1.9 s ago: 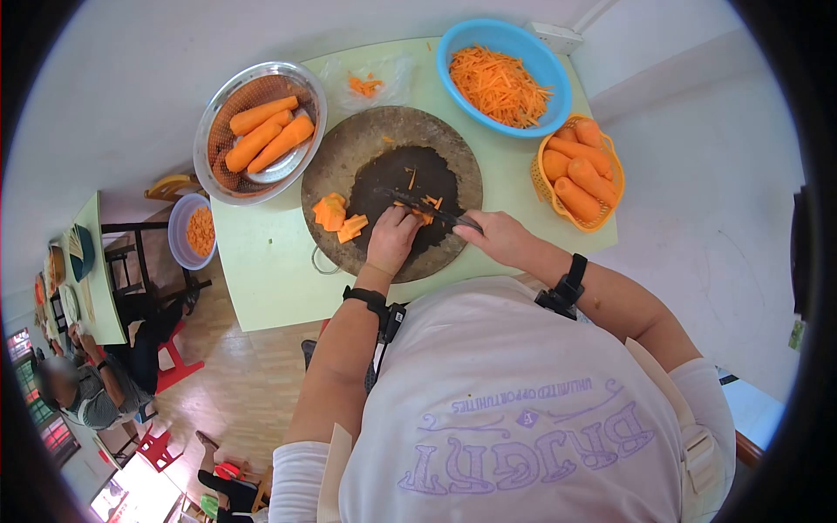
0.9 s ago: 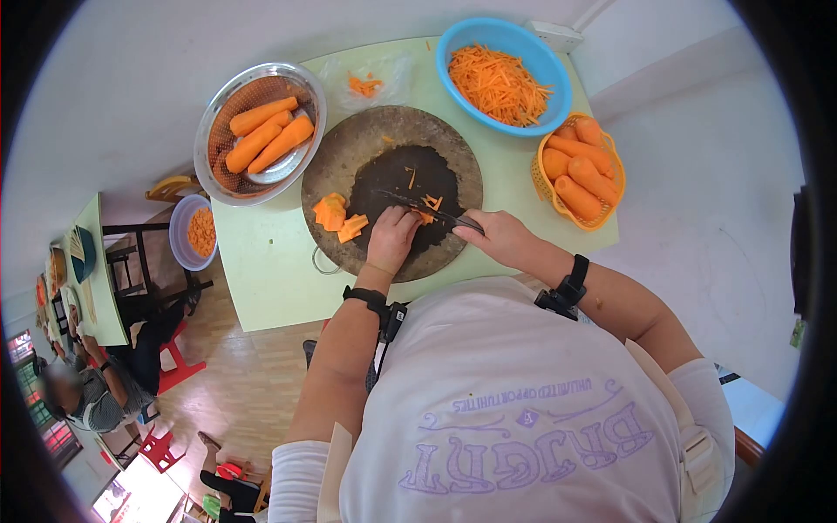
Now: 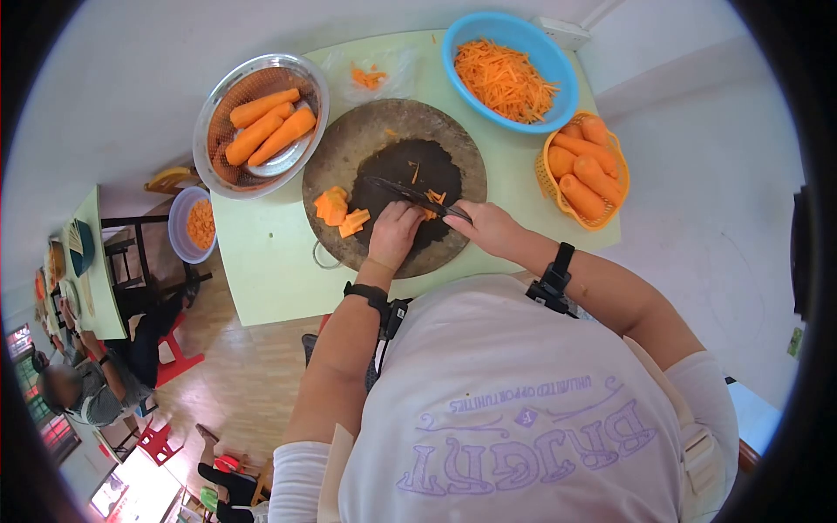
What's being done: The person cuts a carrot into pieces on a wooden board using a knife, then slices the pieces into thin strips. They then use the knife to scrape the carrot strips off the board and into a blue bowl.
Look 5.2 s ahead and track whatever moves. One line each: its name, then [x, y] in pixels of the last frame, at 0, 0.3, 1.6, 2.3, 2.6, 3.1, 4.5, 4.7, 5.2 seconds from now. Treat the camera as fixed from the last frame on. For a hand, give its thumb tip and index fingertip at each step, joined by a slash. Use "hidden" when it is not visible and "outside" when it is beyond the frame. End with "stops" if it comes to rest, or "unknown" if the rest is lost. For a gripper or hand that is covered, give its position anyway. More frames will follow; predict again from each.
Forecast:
dark-bladed kitchen knife: [413, 196] [420, 197] [413, 193] [429, 202] [423, 199] [414, 196] [419, 200] [411, 197] [424, 202]

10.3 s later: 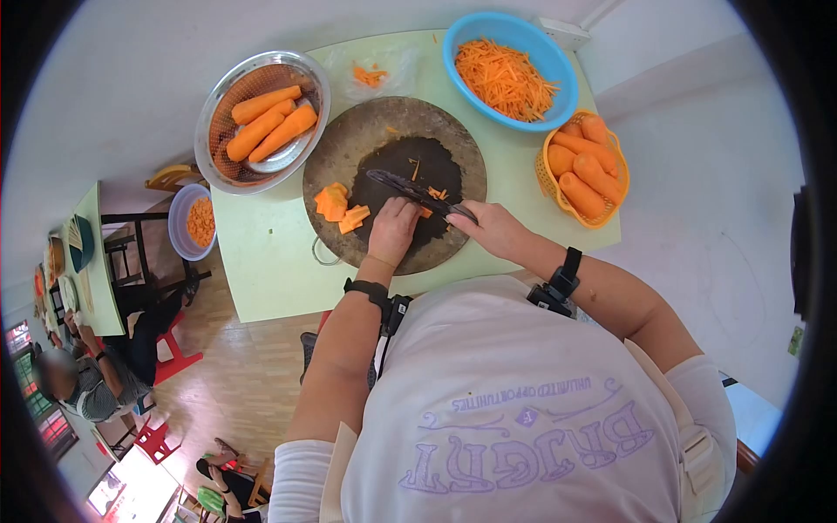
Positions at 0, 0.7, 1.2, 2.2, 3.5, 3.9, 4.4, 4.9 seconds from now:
dark-bladed kitchen knife: [418, 194] [416, 191] [413, 189] [422, 189] [434, 196] [451, 182] [435, 188] [432, 191]
small pile of carrot strips: [438, 192] [438, 192] [438, 192] [438, 192] [438, 192] [454, 175] stops
left hand: [419, 213]/[417, 210] [418, 213]/[418, 209] [418, 213]/[417, 209] [412, 206]/[412, 200] [394, 200]/[392, 198] [415, 197]/[420, 190] stops
right hand: [450, 219]/[460, 224] [447, 217]/[457, 223] [443, 214]/[453, 220] [453, 219]/[461, 219] [465, 219]/[474, 223] [477, 208]/[485, 214] [465, 215]/[474, 215] [464, 216]/[476, 214]

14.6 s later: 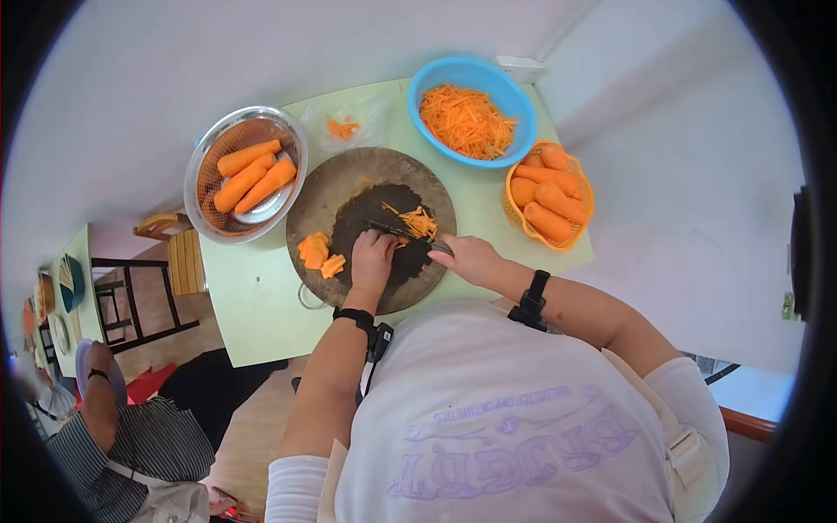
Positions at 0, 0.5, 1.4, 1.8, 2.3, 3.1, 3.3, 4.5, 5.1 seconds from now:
dark-bladed kitchen knife: [408, 235] [407, 235] [433, 219] [434, 220] [435, 220] [417, 231] [417, 237] stops
left hand: [394, 242]/[392, 240] [394, 245]/[394, 242] [268, 200]/[257, 163] [267, 205]/[261, 160] [232, 174]/[228, 172] [376, 269]/[374, 260] [393, 256]/[390, 249] [393, 243]/[390, 243] [393, 243]/[390, 243]
right hand: [431, 255]/[446, 251] [433, 257]/[444, 251] [464, 255]/[466, 265] [464, 255]/[469, 265] [465, 256]/[471, 268] [447, 248]/[457, 251] [444, 255]/[455, 255] [442, 258]/[451, 252] [440, 261]/[453, 256]

